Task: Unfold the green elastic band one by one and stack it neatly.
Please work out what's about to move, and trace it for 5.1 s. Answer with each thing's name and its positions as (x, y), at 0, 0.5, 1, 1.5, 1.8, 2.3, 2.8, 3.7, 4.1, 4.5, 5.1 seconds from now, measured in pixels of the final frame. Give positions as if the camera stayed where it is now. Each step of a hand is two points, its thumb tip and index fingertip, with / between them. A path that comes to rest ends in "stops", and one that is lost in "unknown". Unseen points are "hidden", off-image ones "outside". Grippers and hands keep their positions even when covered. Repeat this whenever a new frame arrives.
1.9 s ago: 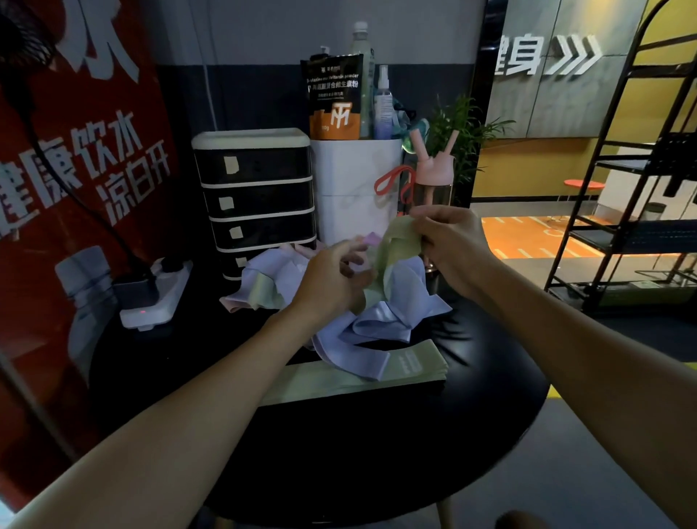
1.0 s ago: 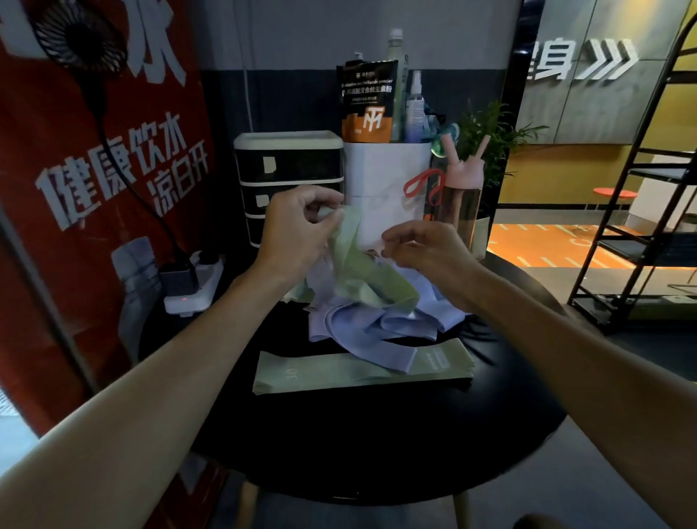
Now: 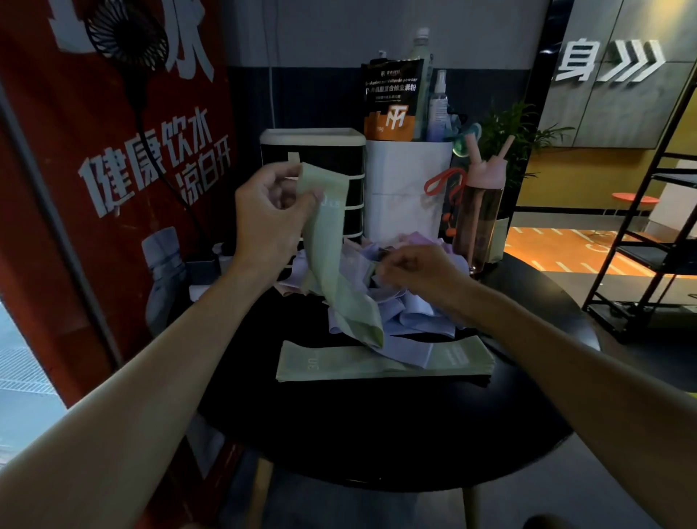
green elastic band: (329, 267) (301, 252) (287, 247) (303, 243) (318, 237) (342, 229) (370, 260) (391, 353) (386, 362) stops
pile of purple elastic bands: (401, 308) (399, 290) (387, 284) (391, 290) stops
left hand: (320, 191)/(309, 171) (287, 173)/(275, 150) (261, 171)/(248, 155) (300, 190)/(289, 173) (317, 191)/(305, 165) (311, 164)/(306, 135) (291, 199)/(270, 182) (296, 326)/(301, 322) (322, 369)/(318, 346) (318, 375)/(314, 357) (314, 382)/(312, 361)
right hand: (382, 270)/(385, 278) (369, 298)/(372, 306) (370, 286)/(364, 290) (393, 237)/(395, 222) (375, 219)/(366, 229) (350, 226)/(350, 233) (413, 288)/(399, 272) (454, 320)/(451, 320) (455, 370)/(449, 346) (462, 370)/(459, 348) (464, 376)/(463, 353)

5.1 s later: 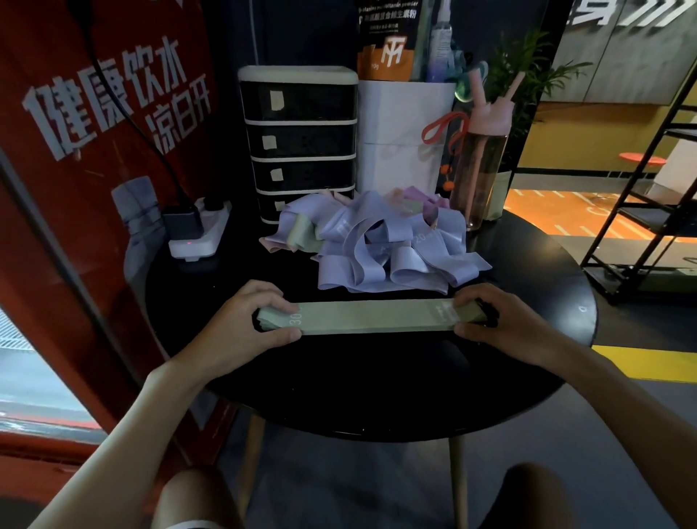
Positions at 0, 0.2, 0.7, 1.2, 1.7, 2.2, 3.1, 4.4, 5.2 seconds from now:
green elastic band: (372, 316) (363, 316) (354, 306) stops
green elastic band: (302, 232) (302, 232) (302, 232) (305, 238) (307, 222) (294, 159) (333, 209) (374, 264) (375, 302)
left hand: (297, 336)/(297, 315) (299, 334)/(297, 315) (289, 244)/(289, 240) (301, 230)/(307, 220) (302, 197)/(302, 201) (290, 141)/(294, 141) (324, 185)/(330, 167) (286, 255)/(294, 238) (278, 283)/(285, 280)
right hand: (454, 331)/(454, 308) (429, 310)/(428, 290) (354, 311)/(355, 308) (356, 311)/(356, 307) (358, 311)/(358, 310) (357, 282)/(357, 282) (409, 201)/(403, 207) (470, 255)/(480, 242) (471, 294)/(465, 293)

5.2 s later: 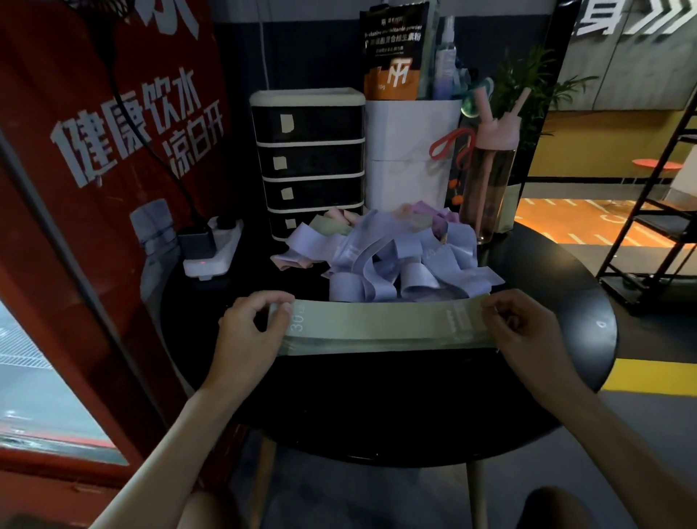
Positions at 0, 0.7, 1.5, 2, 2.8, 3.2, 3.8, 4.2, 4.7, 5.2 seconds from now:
green elastic band: (387, 321) (387, 331) stops
green elastic band: (327, 225) (327, 225) (327, 225) (327, 225) (322, 224) (326, 217) (319, 183) (317, 184) (327, 170) (329, 191)
left hand: (289, 304)/(297, 300) (296, 315)/(304, 316) (329, 353)/(317, 331) (277, 279)/(283, 280) (297, 290)/(291, 278) (281, 278)/(286, 271) (315, 192)/(312, 150) (305, 150)/(304, 158) (316, 145)/(319, 136) (323, 161)/(323, 172)
right hand: (485, 312)/(478, 311) (482, 315)/(474, 314) (445, 338)/(446, 325) (388, 288)/(391, 289) (344, 232)/(342, 233) (343, 196)/(335, 199) (341, 148)/(330, 154) (342, 136)/(328, 160) (344, 128)/(341, 137) (374, 96)/(368, 103)

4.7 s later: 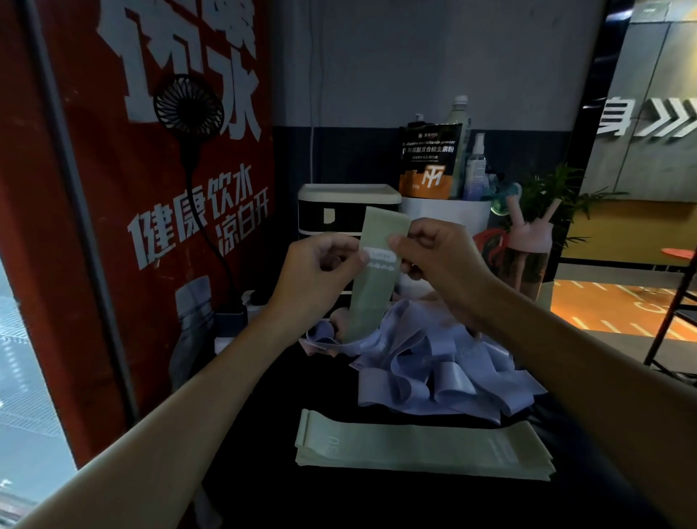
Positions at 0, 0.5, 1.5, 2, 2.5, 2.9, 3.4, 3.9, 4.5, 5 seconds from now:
green elastic band: (374, 278) (374, 297) (411, 361) (422, 407) (420, 440) (429, 445) (407, 440) (405, 441) (421, 448) (420, 447)
left hand: (364, 253)/(369, 248) (369, 267)/(367, 276) (353, 349)/(357, 335) (324, 382)/(322, 359) (323, 402)/(325, 389) (416, 443)/(407, 422) (490, 467)/(486, 435) (491, 468)/(484, 434) (327, 445)/(308, 385) (328, 452)/(315, 397)
right hand: (391, 240)/(389, 248) (421, 215)/(416, 220) (506, 332)/(503, 331) (529, 396)/(540, 397) (518, 422)/(514, 429) (549, 422)/(534, 425) (544, 428)/(531, 425) (545, 429)/(533, 427) (530, 429)/(528, 424) (529, 429)/(515, 420)

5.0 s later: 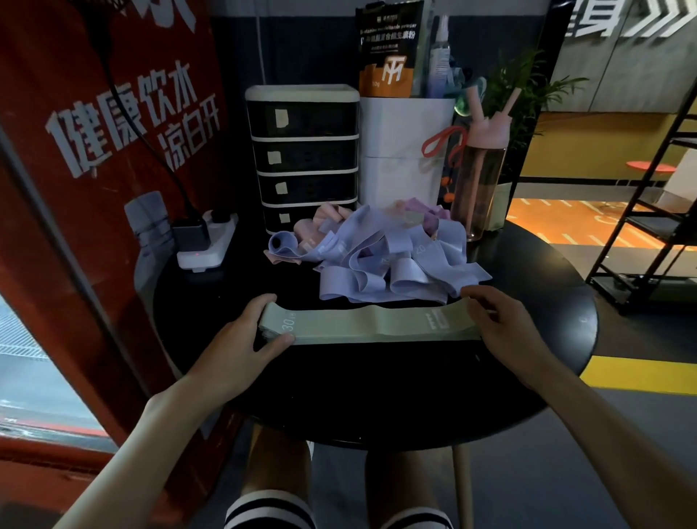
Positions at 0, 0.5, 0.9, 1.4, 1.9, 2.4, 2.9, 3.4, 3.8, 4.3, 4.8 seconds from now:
green elastic band: hidden hidden hidden hidden hidden hidden (432, 173) (430, 150) (414, 170) (414, 186) (371, 185)
left hand: (291, 334)/(278, 292) (291, 330)/(288, 305) (371, 254)/(369, 242) (394, 263)/(376, 234) (393, 265)/(378, 241) (391, 262)/(377, 240) (397, 211)/(398, 197) (434, 103)/(437, 103) (423, 70)/(425, 75) (375, 76)/(377, 80) (301, 116)/(297, 120)
right hand: (467, 301)/(456, 295) (458, 314)/(442, 306) (461, 280)/(454, 275) (427, 215)/(422, 219) (403, 226)/(407, 210) (416, 204)/(410, 209) (434, 136)/(430, 137) (441, 55)/(435, 54) (433, 99)/(433, 94) (413, 145)/(408, 136) (422, 218)/(404, 207)

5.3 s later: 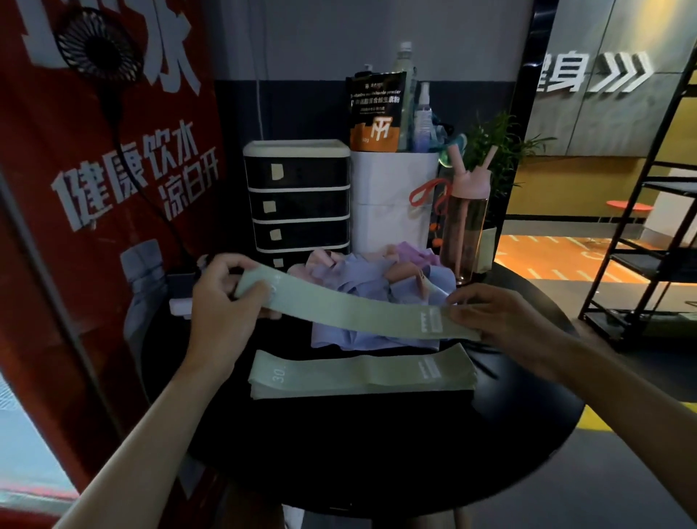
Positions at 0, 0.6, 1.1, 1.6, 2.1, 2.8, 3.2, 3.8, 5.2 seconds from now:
green elastic band: (357, 313) (359, 365) (362, 373) (369, 373) (371, 373) (364, 374) stops
green elastic band: hidden hidden hidden hidden hidden (421, 285) (419, 280) (426, 237) (386, 254)
left hand: (266, 284)/(254, 266) (270, 343)/(273, 336) (289, 358)/(287, 348) (371, 383)/(370, 358) (371, 384)/(372, 361) (402, 328)/(394, 310) (402, 331)/(391, 310) (393, 292)/(392, 289) (391, 153)/(385, 155)
right hand: (449, 314)/(444, 308) (446, 342)/(437, 348) (445, 356)/(438, 351) (437, 384)/(434, 361) (438, 386)/(435, 362) (439, 290)/(437, 285) (423, 289)/(422, 283) (448, 217)/(444, 224) (402, 159)/(389, 163)

